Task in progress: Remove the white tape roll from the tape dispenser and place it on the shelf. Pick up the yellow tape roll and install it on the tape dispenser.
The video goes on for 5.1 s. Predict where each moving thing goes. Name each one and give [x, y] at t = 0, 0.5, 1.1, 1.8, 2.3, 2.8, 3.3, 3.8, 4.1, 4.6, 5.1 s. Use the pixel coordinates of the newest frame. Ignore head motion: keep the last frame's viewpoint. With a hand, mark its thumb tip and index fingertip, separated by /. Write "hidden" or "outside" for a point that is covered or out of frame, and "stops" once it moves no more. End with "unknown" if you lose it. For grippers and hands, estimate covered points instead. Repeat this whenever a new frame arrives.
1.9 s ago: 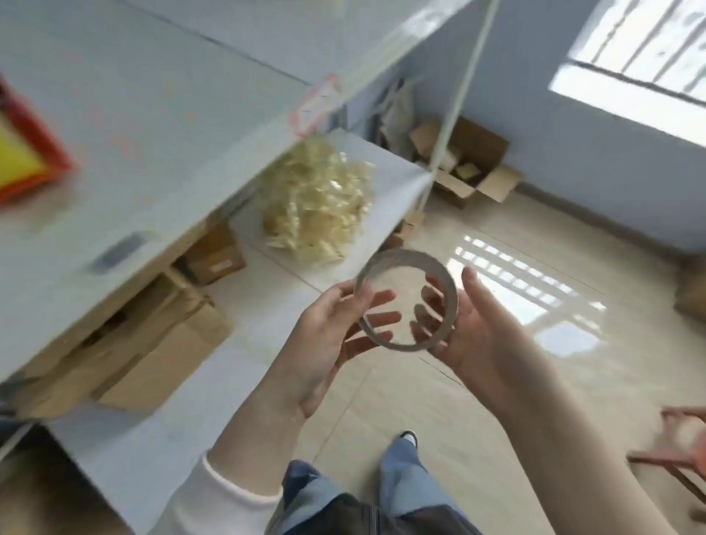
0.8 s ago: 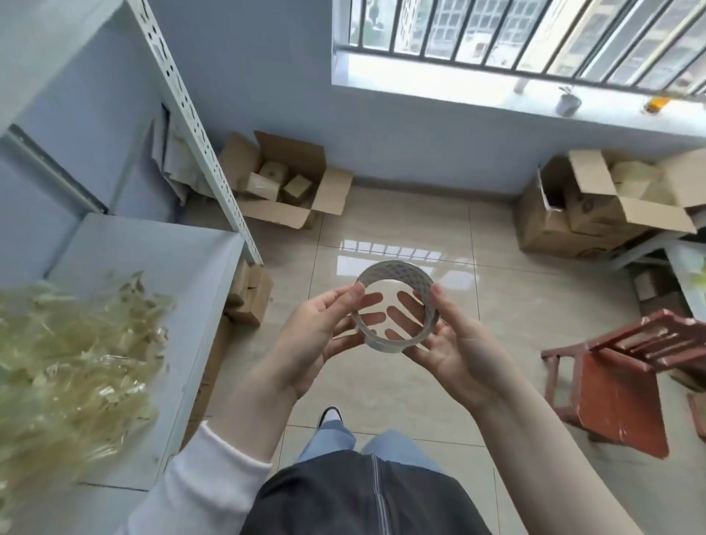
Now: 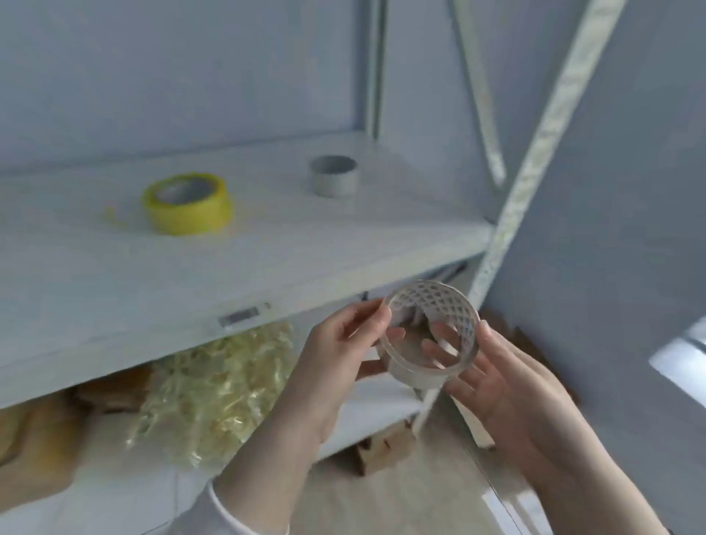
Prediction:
white tape roll: [429, 333] [289, 189] [273, 190] [270, 191] [270, 191] hidden hidden hidden hidden hidden hidden
yellow tape roll: [188, 203] [188, 203] [188, 203] [195, 201] [65, 290] outside hidden hidden hidden hidden hidden
left hand: [387, 311]/[398, 304] [260, 179]/[269, 175] [258, 182]/[241, 179] [163, 196]/[161, 198] [13, 315]/outside unknown
right hand: [482, 321]/[439, 314] [307, 188]/[293, 191] [279, 188]/[284, 188] [196, 190]/[215, 196] [112, 267]/[125, 256] outside unknown

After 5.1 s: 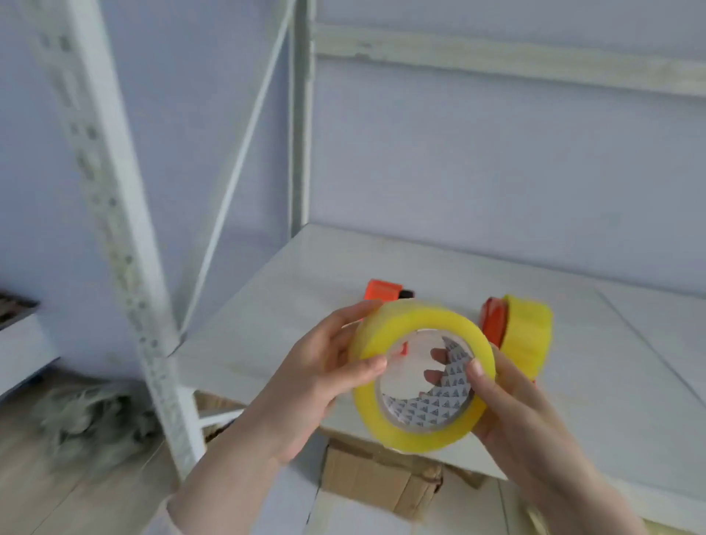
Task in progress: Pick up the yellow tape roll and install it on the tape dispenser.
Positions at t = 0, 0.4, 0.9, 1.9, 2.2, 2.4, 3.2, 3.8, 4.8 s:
yellow tape roll: [422, 375] [445, 304] [411, 269] [423, 250] [429, 261] [428, 257] [442, 252] [437, 249] [431, 281]
left hand: [387, 374]/[391, 315] [410, 262]/[433, 293] [386, 230]/[423, 242] [403, 196]/[430, 221] [424, 219]/[448, 238] [417, 208]/[451, 225] [435, 264]/[464, 244] [434, 277]/[457, 251] [377, 183]/[401, 210]
right hand: [477, 378]/[436, 339] [491, 294]/[453, 281] [436, 268]/[406, 259] [435, 264]/[433, 236] [455, 234]/[431, 234] [437, 250]/[437, 230] [457, 254]/[453, 227] [448, 256]/[451, 227] [478, 257]/[447, 243]

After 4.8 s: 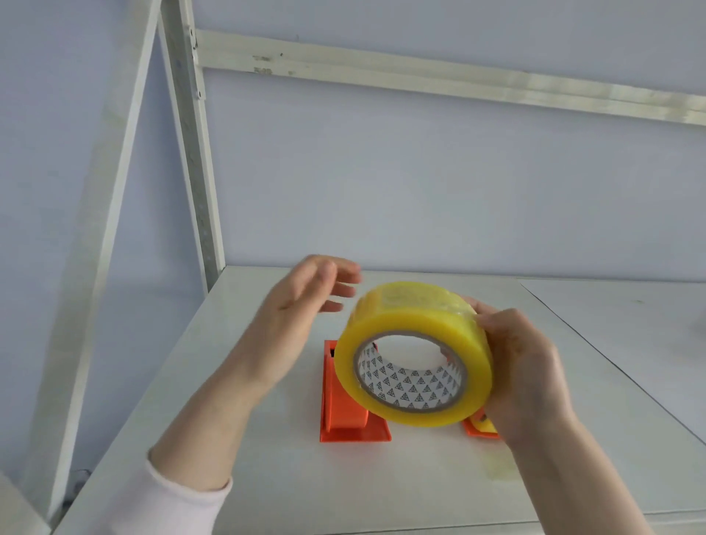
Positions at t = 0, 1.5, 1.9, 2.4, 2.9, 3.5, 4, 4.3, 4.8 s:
yellow tape roll: [414, 353] [391, 373] [398, 376] [392, 383] [383, 345] [348, 384] [347, 393] stops
orange tape dispenser: [346, 403] [350, 385] [360, 373] [349, 376] [354, 392] [325, 378] [323, 386] [324, 384] [326, 371]
left hand: [342, 261]/[368, 279] [347, 367]/[361, 357] [344, 310]/[357, 330] [339, 285]/[351, 316] [340, 290]/[370, 312] [348, 370]/[366, 367] [340, 380]/[363, 361] [342, 380]/[361, 354] [358, 355]/[371, 371]
right hand: [467, 320]/[429, 309] [413, 362]/[387, 384] [419, 364]/[396, 381] [411, 369]/[387, 395] [400, 310]/[369, 332] [346, 388]/[347, 350] [344, 385]/[350, 377] [349, 366]/[363, 367] [374, 269]/[364, 290]

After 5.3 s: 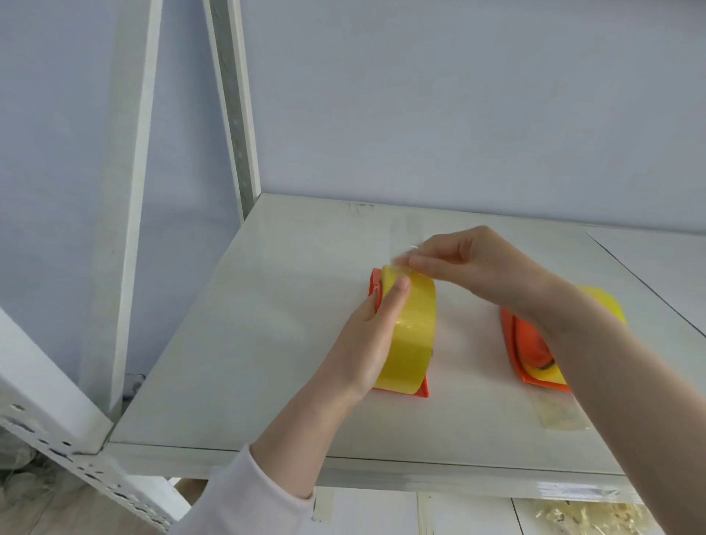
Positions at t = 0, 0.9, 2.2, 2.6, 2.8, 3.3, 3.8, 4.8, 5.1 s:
orange tape dispenser: [377, 303] [384, 301] [381, 302] [370, 332] [379, 285] [373, 290] [381, 285] [384, 281] [384, 276]
left hand: [412, 273]/[423, 294] [427, 286]/[441, 317] [421, 288]/[436, 313] [419, 261]/[443, 296] [405, 298]/[428, 308] [412, 294]/[414, 308] [412, 317]/[418, 311] [425, 321]/[423, 316] [419, 322]/[421, 308]
right hand: [403, 265]/[387, 263] [411, 214]/[404, 243] [447, 221]/[415, 227] [401, 244]/[400, 248] [416, 235]/[410, 245] [423, 260]/[431, 266] [416, 232]/[423, 232] [412, 242]/[430, 238] [417, 226]/[434, 231]

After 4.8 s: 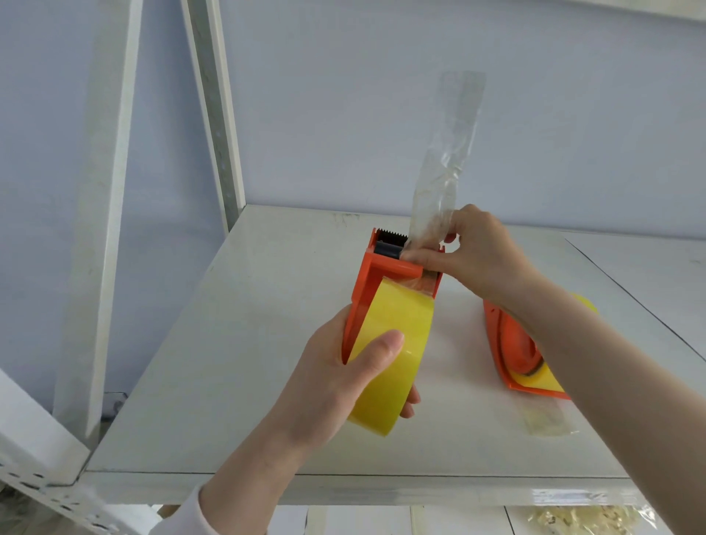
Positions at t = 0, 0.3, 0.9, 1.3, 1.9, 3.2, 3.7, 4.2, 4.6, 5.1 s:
yellow tape roll: [390, 354] [393, 351] [395, 348] [395, 353] [388, 352] [410, 355] [397, 355] [411, 357] [419, 339] [384, 255]
orange tape dispenser: [370, 296] [369, 290] [374, 287] [373, 293] [369, 290] [379, 296] [369, 297] [386, 296] [388, 279] [435, 257]
left hand: [411, 336]/[409, 328] [405, 337]/[407, 321] [408, 332]/[407, 318] [405, 333]/[404, 326] [405, 326]/[403, 322] [420, 333]/[419, 323] [402, 327]/[405, 318] [423, 331]/[426, 321] [447, 338]/[441, 304] [391, 185]/[413, 224]
right hand: [397, 254]/[415, 249] [401, 238]/[418, 243] [435, 245]/[416, 262] [421, 261]/[429, 261] [434, 267]/[428, 262] [423, 264]/[418, 263] [430, 252]/[419, 259] [417, 196]/[432, 203] [415, 148]/[431, 157] [409, 256]/[421, 249]

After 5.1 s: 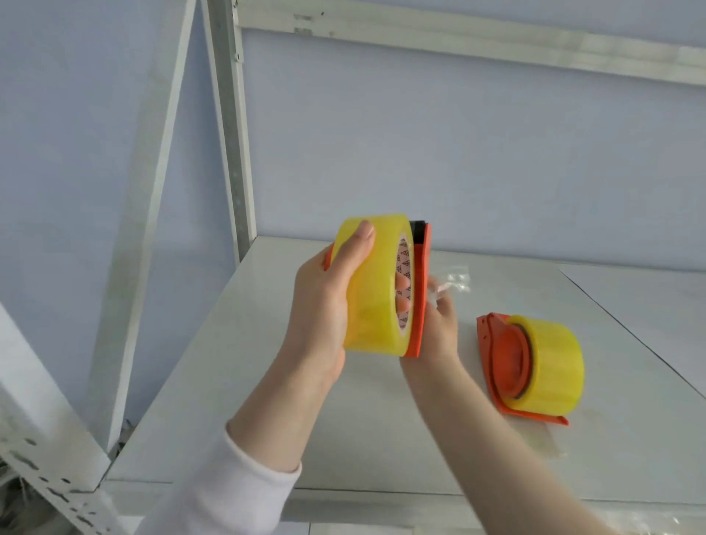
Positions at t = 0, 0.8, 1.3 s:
yellow tape roll: [375, 285] [379, 348] [386, 351]
orange tape dispenser: [417, 287] [356, 340] [358, 339]
left hand: [379, 229]/[400, 259] [389, 297]/[394, 317] [381, 290]/[371, 335]
right hand: [403, 285]/[413, 279] [376, 415]/[362, 397] [424, 398]/[392, 390]

